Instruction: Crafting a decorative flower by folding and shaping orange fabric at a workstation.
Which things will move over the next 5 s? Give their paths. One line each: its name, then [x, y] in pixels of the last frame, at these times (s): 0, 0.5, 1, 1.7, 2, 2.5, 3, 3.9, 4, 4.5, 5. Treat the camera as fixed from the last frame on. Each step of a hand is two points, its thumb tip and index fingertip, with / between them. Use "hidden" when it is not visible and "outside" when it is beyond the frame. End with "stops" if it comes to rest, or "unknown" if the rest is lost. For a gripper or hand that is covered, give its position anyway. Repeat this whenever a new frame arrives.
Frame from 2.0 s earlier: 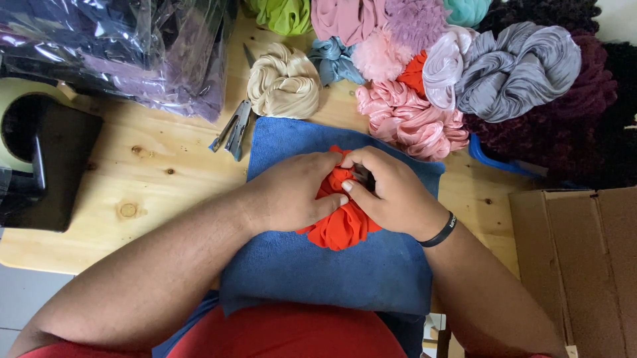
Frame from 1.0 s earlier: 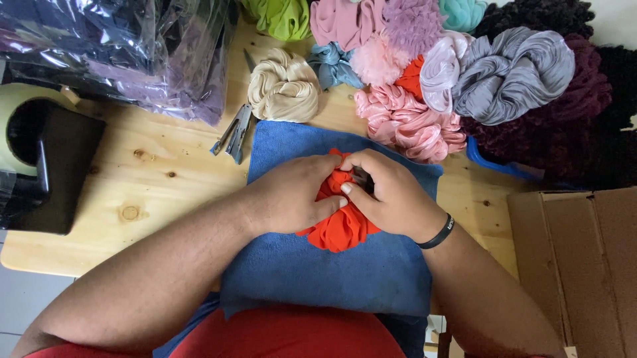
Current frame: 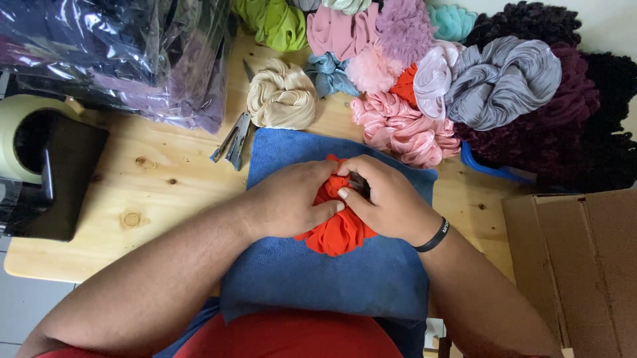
orange fabric scrunchie: [334, 216] [335, 216] [335, 215] [337, 176] [339, 208] [350, 179] [335, 170] [342, 188] [343, 189] [342, 173] [357, 185]
small black thread snips: [358, 184] [358, 184] [360, 182] [371, 184] [367, 183] [382, 175] [376, 196] [383, 175] [385, 174] hidden hidden
left hand: [343, 203]/[341, 172] [344, 203]/[342, 172] [347, 204]/[347, 171] [336, 175]/[344, 139] [354, 204]/[357, 162] [349, 201]/[354, 132] [337, 182]/[341, 130] [343, 211]/[358, 156] [341, 207]/[361, 178] [338, 195]/[363, 143] [350, 214]/[370, 167]
right hand: [344, 189]/[338, 170] [343, 190]/[339, 171] [347, 191]/[339, 169] [365, 187]/[348, 166] [368, 183]/[349, 176] [385, 179]/[362, 160] [352, 212]/[349, 175] [369, 171]/[362, 163] [372, 164]/[362, 160] [361, 183]/[344, 191] [365, 168]/[367, 168]

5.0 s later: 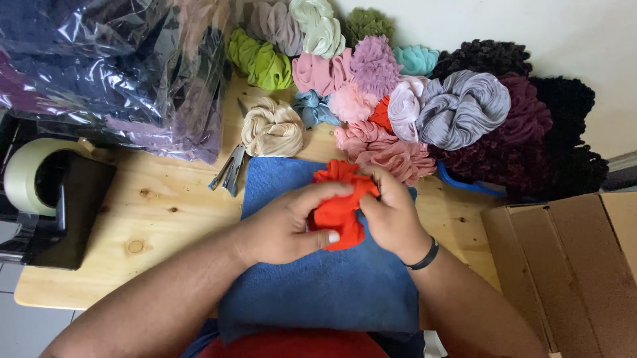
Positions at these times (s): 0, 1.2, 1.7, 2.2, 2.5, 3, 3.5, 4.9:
orange fabric scrunchie: [340, 205] [337, 202] [331, 192] [337, 189] [335, 192] [327, 181] [333, 191] [337, 200]
small black thread snips: hidden [372, 190] [354, 209] [362, 203] [361, 190] [366, 195] [369, 199] [367, 191]
left hand: [335, 231]/[351, 188] [332, 243]/[348, 214] [327, 206]/[340, 181] [331, 232]/[340, 222] [337, 232]/[350, 202] [331, 203]/[338, 166] [335, 232]/[348, 186] [333, 238]/[349, 211]
right hand: [347, 189]/[349, 189] [357, 185]/[354, 180] [342, 208]/[332, 203] [357, 199]/[342, 194] [361, 192]/[346, 176] [331, 218]/[332, 188] [361, 189]/[353, 168] [358, 190]/[346, 180]

